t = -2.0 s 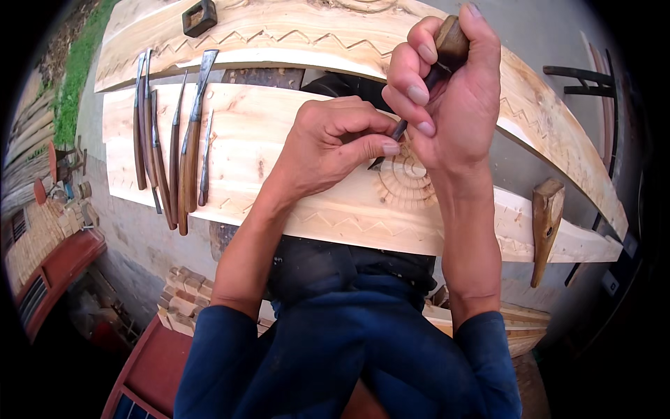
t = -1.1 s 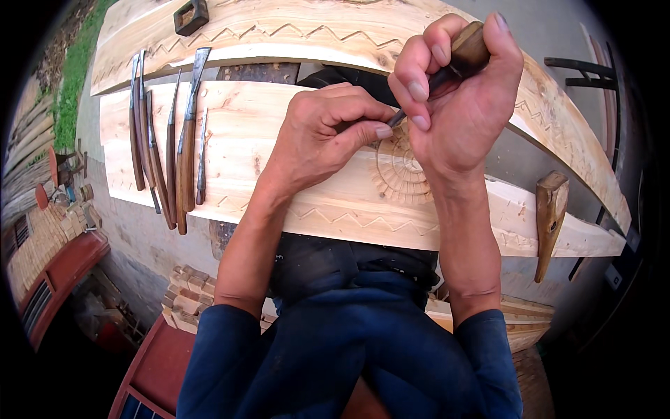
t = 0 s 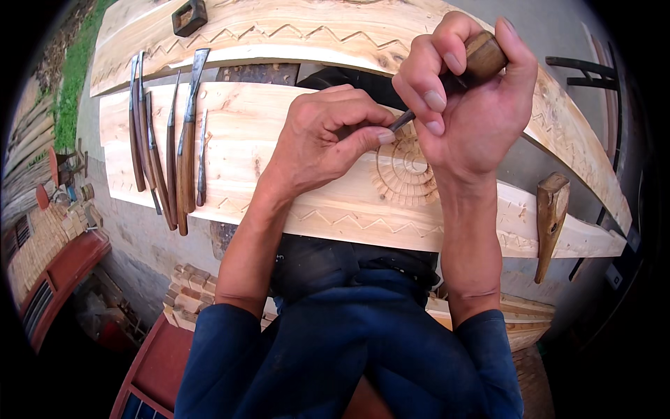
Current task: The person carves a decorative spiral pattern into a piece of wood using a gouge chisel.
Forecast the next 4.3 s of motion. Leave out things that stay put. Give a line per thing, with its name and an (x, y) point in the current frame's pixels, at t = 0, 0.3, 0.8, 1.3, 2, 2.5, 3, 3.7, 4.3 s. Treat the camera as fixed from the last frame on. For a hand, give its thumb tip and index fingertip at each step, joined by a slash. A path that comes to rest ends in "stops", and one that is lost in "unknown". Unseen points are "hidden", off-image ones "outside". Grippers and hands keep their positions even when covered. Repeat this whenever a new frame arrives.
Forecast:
wooden-handled gouge chisel: (429, 98) (423, 93) (434, 128) (376, 241) (379, 232) (378, 233) (377, 232) (363, 226) (374, 234)
left hand: (385, 135)/(387, 124) (390, 133)/(393, 121) (388, 153)/(386, 136) (378, 214)/(388, 189) (375, 200)/(378, 181) (377, 201)/(380, 181) (374, 199)/(380, 179) (363, 205)/(375, 170) (365, 204)/(375, 180)
right hand: (514, 23)/(463, 62) (494, 14)/(442, 61) (527, 74)/(454, 111) (343, 351)/(358, 321) (355, 334)/(392, 308) (355, 331)/(390, 309) (355, 328)/(370, 309) (324, 321)/(353, 306) (350, 328)/(381, 312)

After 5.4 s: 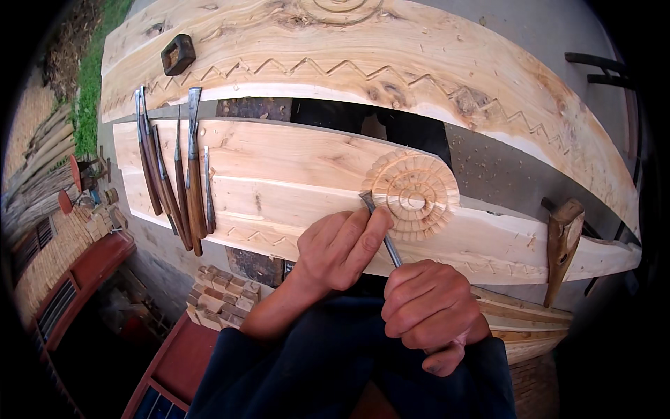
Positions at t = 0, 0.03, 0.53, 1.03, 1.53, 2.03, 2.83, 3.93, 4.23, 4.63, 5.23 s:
wooden-handled gouge chisel: (398, 263) (398, 263) (385, 267) (366, 269) (353, 269) (353, 274) (364, 264) (402, 278) (446, 213) (435, 179) (430, 177)
left hand: (367, 226)/(386, 207) (366, 226)/(385, 207) (356, 225)/(377, 210) (357, 235)/(365, 207) (353, 232)/(362, 202) (354, 236)/(366, 212) (356, 231)/(372, 204) (413, 235)/(413, 217) (357, 151)/(352, 134) (383, 165)/(390, 154) (388, 171)/(391, 163)
right hand: (415, 366)/(422, 333) (413, 366)/(420, 333) (388, 360)/(399, 339) (353, 363)/(355, 344) (313, 350)/(335, 340) (307, 352)/(344, 342) (325, 343)/(356, 333) (353, 410)/(388, 353) (637, 226)/(513, 218) (600, 153)/(475, 200) (591, 142)/(477, 194)

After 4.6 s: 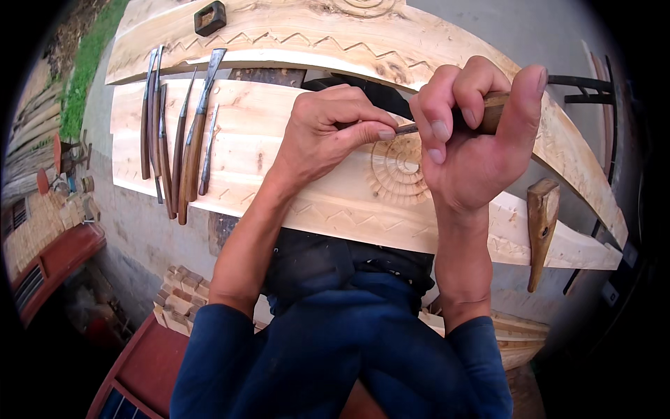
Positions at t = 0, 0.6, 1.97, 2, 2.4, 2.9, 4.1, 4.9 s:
wooden-handled gouge chisel: (434, 124) (430, 124) (427, 103) (427, 103) (414, 98) (410, 99) (470, 255) (470, 252)
left hand: (384, 129)/(390, 120) (389, 134)/(391, 127) (396, 130)/(396, 121) (396, 129)/(396, 121) (380, 124)/(392, 112) (389, 130)/(392, 119) (371, 247)/(346, 220) (382, 180)/(357, 160)
right hand: (548, 72)/(471, 122) (543, 74)/(471, 121) (515, 36)/(467, 88) (515, 36)/(466, 88) (481, 5)/(448, 68) (477, 8)/(436, 80) (466, 221)/(467, 240) (461, 220)/(465, 234)

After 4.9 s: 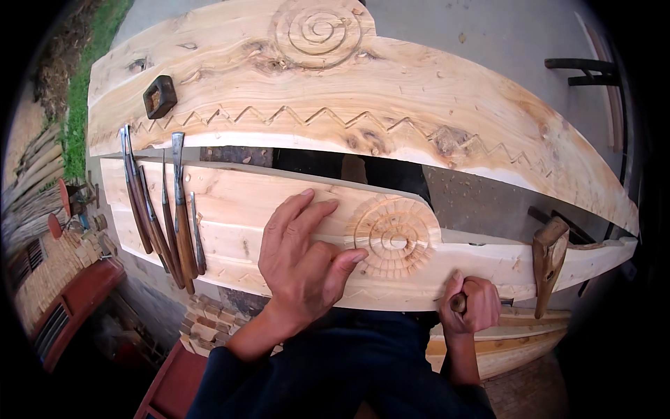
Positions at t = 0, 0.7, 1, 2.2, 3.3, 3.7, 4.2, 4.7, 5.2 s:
wooden-handled gouge chisel: (468, 303) (471, 303) (470, 306) (353, 314) (331, 251) (332, 250) (333, 307) (469, 212) (460, 209)
left hand: (369, 257)/(341, 239) (358, 262)/(320, 266) (352, 270)/(321, 262) (365, 306)/(362, 266) (356, 259)/(358, 217) (353, 258)/(356, 217) (358, 252)/(354, 210) (438, 277)/(431, 226) (431, 270)/(431, 224)
right hand: (460, 269)/(464, 284) (462, 274)/(463, 289) (463, 275)/(464, 289) (261, 367)/(284, 339) (245, 332)/(277, 308) (251, 327)/(282, 309) (269, 379)/(321, 322) (612, 247)/(529, 255) (609, 235)/(517, 257)

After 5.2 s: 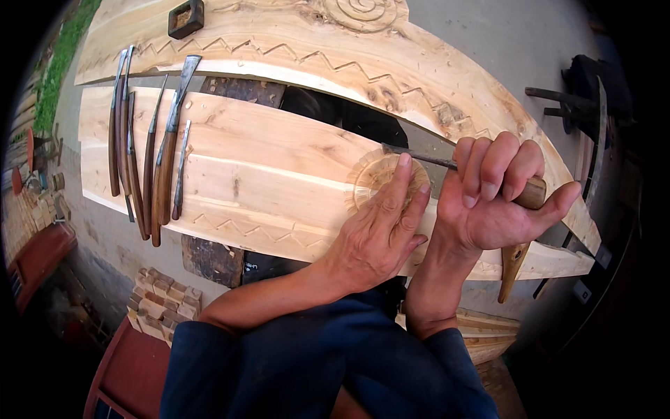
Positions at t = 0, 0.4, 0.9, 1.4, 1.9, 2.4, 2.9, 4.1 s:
right hand: (581, 190)/(512, 200) (582, 189)/(512, 200) (581, 188)/(513, 198) (572, 183)/(506, 200) (575, 183)/(511, 205) (579, 190)/(516, 208) (577, 184)/(512, 204) (571, 176)/(508, 202)

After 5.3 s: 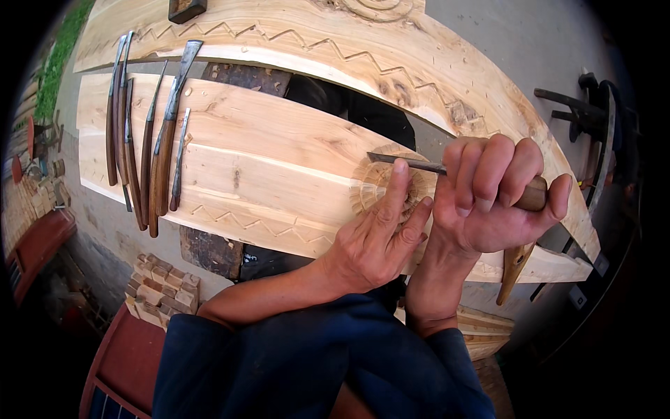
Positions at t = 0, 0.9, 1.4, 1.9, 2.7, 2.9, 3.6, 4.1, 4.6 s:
wooden-handled gouge chisel: (448, 171) (439, 163) (509, 262) (449, 261) (445, 276) (381, 257) (319, 226) (322, 222) (329, 223)
left hand: (417, 224)/(423, 194) (413, 221)/(424, 191) (359, 257)/(377, 241) (360, 205)/(372, 164) (347, 223)/(358, 194) (372, 235)/(383, 205) (353, 202)/(349, 166) (354, 199)/(349, 166) (358, 201)/(355, 171)
right hand: (575, 176)/(511, 206) (570, 162)/(498, 193) (499, 246)/(496, 261) (422, 233)/(436, 254) (399, 248)/(421, 271) (283, 285)/(324, 291) (230, 321)/(277, 295) (232, 308)/(282, 288) (252, 310)/(290, 292)

